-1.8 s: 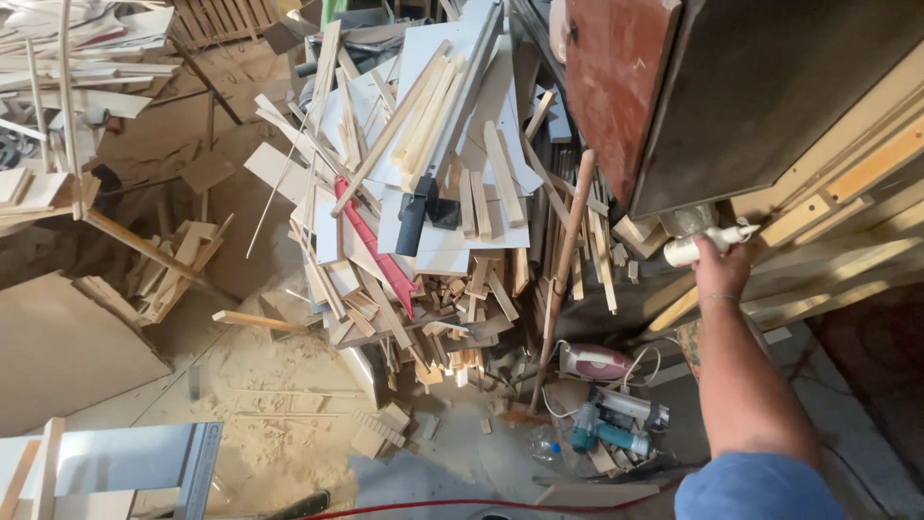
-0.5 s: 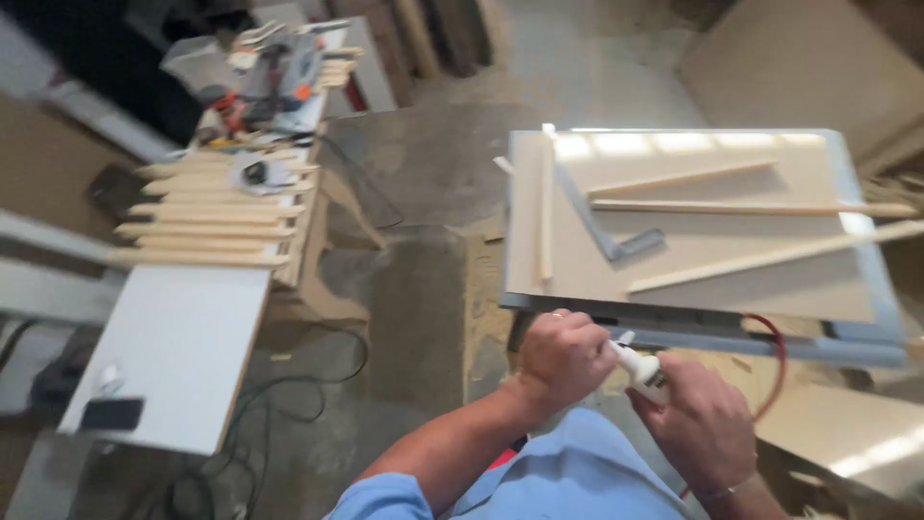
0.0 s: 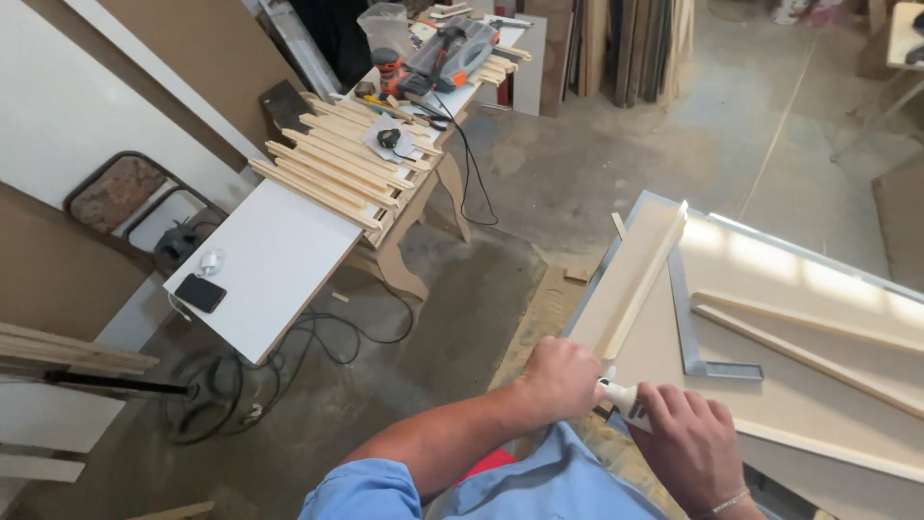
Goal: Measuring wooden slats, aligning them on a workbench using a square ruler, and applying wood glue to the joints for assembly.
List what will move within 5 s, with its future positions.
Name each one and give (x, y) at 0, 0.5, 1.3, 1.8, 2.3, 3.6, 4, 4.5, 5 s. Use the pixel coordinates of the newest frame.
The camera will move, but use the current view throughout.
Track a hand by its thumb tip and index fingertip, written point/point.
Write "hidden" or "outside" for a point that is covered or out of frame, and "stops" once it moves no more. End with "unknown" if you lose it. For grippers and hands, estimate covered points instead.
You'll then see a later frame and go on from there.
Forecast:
white glue bottle: (632, 404) (530, 302) (329, 206) hidden hidden (333, 152) (376, 222) (396, 278) (379, 298)
small knife with teal handle: hidden hidden (323, 66) hidden hidden (364, 182) (422, 226) (435, 258) (468, 247)
left hand: (595, 387)/(583, 382) (491, 290)/(490, 294) (338, 204)/(338, 203) unknown
right hand: (628, 418)/(646, 395) (530, 320)/(538, 291) (343, 140)/(350, 151) (370, 102)/(370, 107) (368, 101)/(370, 103) (380, 187)/(380, 185) (426, 236)/(416, 245) (431, 261)/(439, 267) (470, 260)/(473, 262)

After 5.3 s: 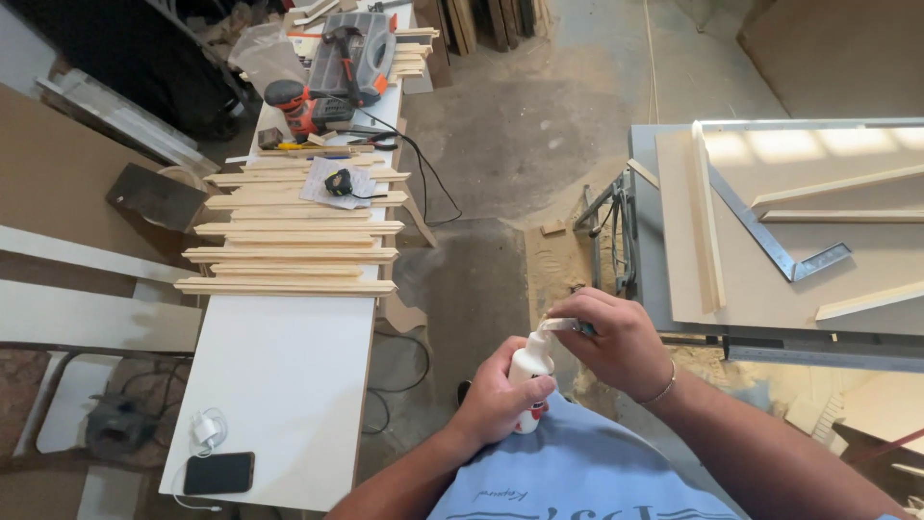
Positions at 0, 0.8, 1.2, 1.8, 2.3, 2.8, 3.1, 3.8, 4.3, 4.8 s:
white glue bottle: (530, 380) (519, 391) (507, 402) (520, 388) (521, 376) (518, 370) (516, 357) (521, 360) (520, 359) (511, 355)
small knife with teal handle: (580, 326) (555, 316) (638, 252) (574, 323) (553, 342) (558, 321) (555, 279) (591, 302) (564, 354) (579, 324)
left hand: (553, 379)/(542, 361) (531, 383)/(537, 364) (509, 391)/(533, 378) (538, 397)/(532, 362) (544, 387)/(535, 352) (543, 379)/(531, 350) (541, 370)/(525, 338) (547, 368)/(519, 340) (552, 373)/(533, 343) (547, 363)/(519, 332)
right hand: (553, 327)/(553, 318) (552, 315)/(553, 312) (619, 246)/(623, 259) (546, 336)/(539, 334) (545, 345)/(559, 335) (560, 322)/(573, 325) (556, 286)/(565, 296) (557, 320)/(563, 321) (535, 356)/(536, 351) (579, 323)/(558, 321)

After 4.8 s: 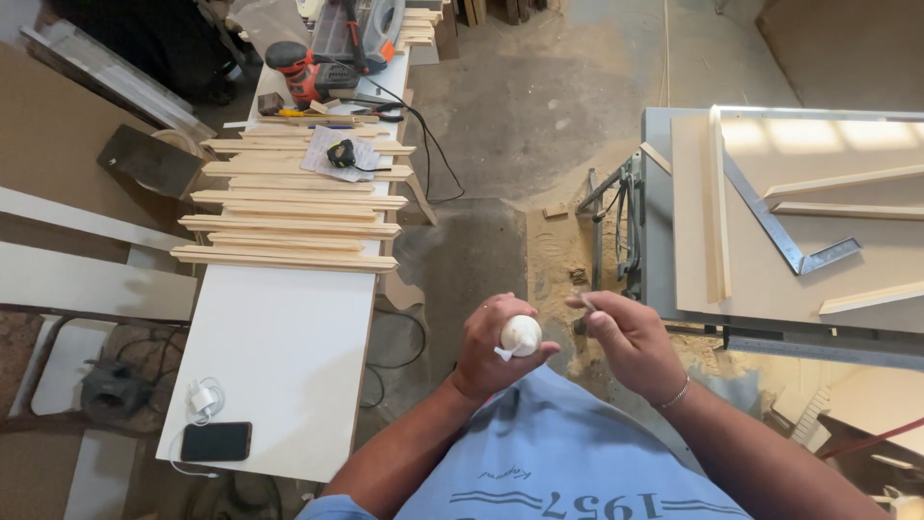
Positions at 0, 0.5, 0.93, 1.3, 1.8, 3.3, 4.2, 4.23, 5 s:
white glue bottle: (521, 337) (542, 363) (546, 360) (548, 341) (550, 344) (531, 339) (538, 331) stops
small knife with teal handle: (593, 309) (567, 316) (596, 310) (613, 297) (599, 294) (605, 342) (652, 328) stops
left hand: (557, 346)/(530, 314) (566, 378)/(568, 355) (569, 382)/(569, 352) (571, 367)/(548, 337) (573, 358)/(555, 327) (550, 336)/(539, 312) stops
right hand: (593, 308)/(570, 305) (568, 311)/(565, 291) (563, 321)/(559, 315) (586, 300)/(590, 319) (596, 301)/(586, 306) (611, 342)/(589, 322) (612, 332)/(593, 321) stops

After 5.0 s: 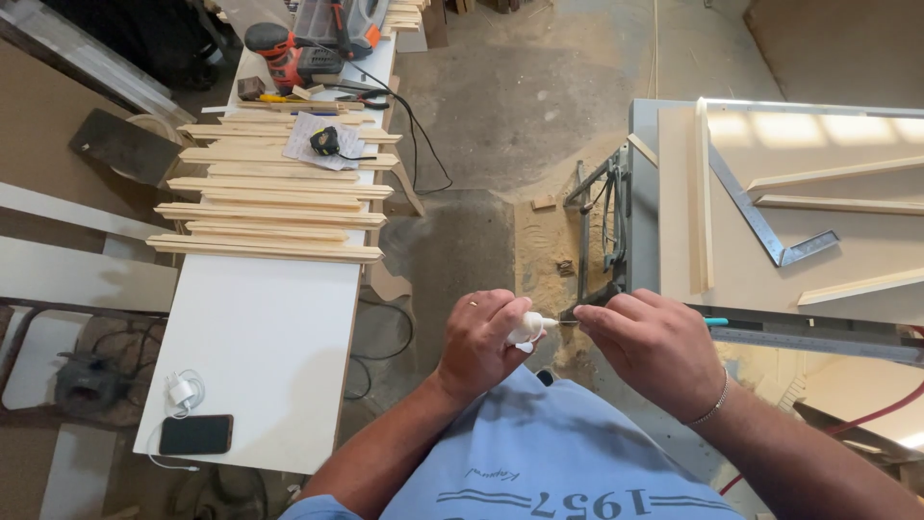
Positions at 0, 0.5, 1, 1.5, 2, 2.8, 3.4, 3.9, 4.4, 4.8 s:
white glue bottle: (525, 328) (527, 326) (535, 341) (533, 348) (530, 340) (522, 338) (534, 341) (533, 341) (532, 336) (530, 362)
small knife with teal handle: (642, 322) (650, 319) (638, 329) (577, 340) (581, 328) (576, 319) (635, 318) (640, 322) (639, 319) (630, 328)
left hand: (538, 329)/(531, 303) (536, 327)/(530, 301) (544, 349)/(539, 324) (559, 367)/(548, 338) (559, 358)/(545, 326) (547, 353)/(540, 337) (557, 355)/(551, 337) (557, 353)/(548, 334) (547, 352)/(538, 335) (546, 385)/(546, 366)
right hand: (592, 325)/(576, 316) (594, 326)/(575, 313) (586, 329)/(585, 337) (571, 336)/(561, 347) (560, 336)/(550, 317) (576, 311)/(576, 324) (583, 317)/(590, 331) (582, 318)/(603, 333) (583, 320)/(593, 326) (577, 357)/(574, 354)

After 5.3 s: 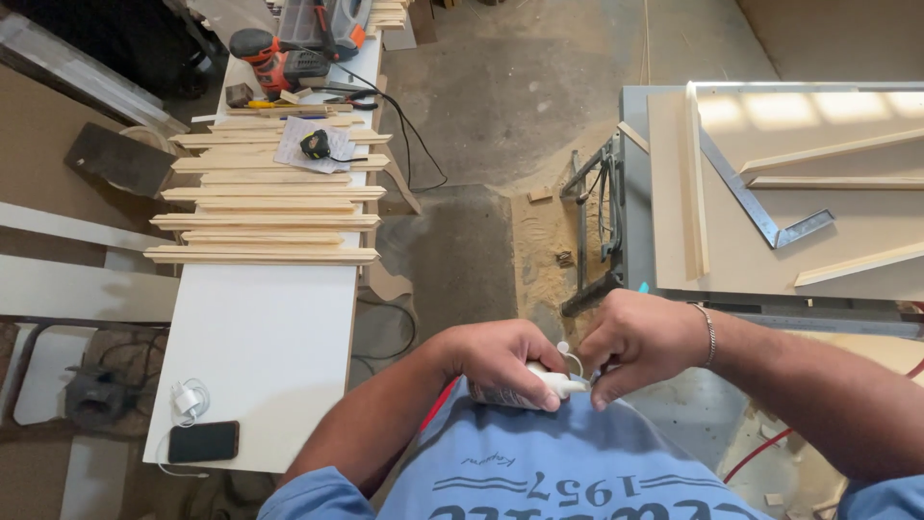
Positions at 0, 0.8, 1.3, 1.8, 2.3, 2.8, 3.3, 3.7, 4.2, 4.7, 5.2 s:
white glue bottle: (527, 387) (511, 343) (519, 317) (531, 316) (532, 319) (536, 329) (537, 328) (535, 328) (537, 338) (547, 348) (538, 330)
small knife with teal handle: (621, 329) (586, 284) (604, 240) (567, 325) (582, 302) (638, 305) (650, 301) (648, 300) (646, 303) (605, 339) (619, 329)
left hand: (552, 405)/(563, 395) (534, 349)/(538, 338) (540, 332)/(537, 314) (555, 325)/(549, 292) (556, 330)/(540, 309) (559, 342)/(545, 315) (558, 342)/(545, 317) (553, 341)/(541, 320) (547, 351)/(538, 329) (559, 364)/(558, 339) (556, 338)/(548, 320)
right hand: (590, 412)/(595, 386) (584, 280)/(577, 305) (583, 245)/(592, 242) (543, 323)/(541, 316) (568, 298)/(563, 310) (573, 325)/(582, 311) (576, 325)/(592, 311) (572, 323)/(595, 311) (569, 346)/(599, 330) (580, 367)/(569, 352) (584, 328)/(614, 332)

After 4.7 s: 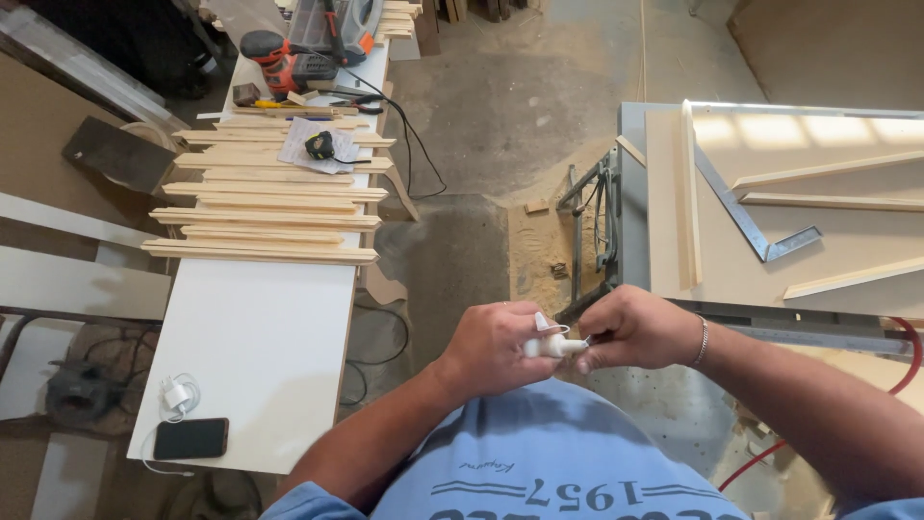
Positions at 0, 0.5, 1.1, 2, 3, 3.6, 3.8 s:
white glue bottle: (544, 347) (536, 328) (542, 327) (554, 353) (455, 319) hidden hidden
small knife with teal handle: (601, 338) (615, 328) (586, 351) (593, 354) (505, 302) hidden hidden
left hand: (555, 362)/(555, 338) (553, 337)/(546, 319) (568, 332)/(564, 306) (579, 360)/(575, 337) (462, 319)/(459, 325) unknown
right hand: (576, 365)/(566, 351) (581, 326)/(610, 332) (553, 328)/(552, 334) (605, 289)/(603, 308) (561, 277)/(550, 281) (530, 283)/(512, 302) (531, 296)/(524, 304)

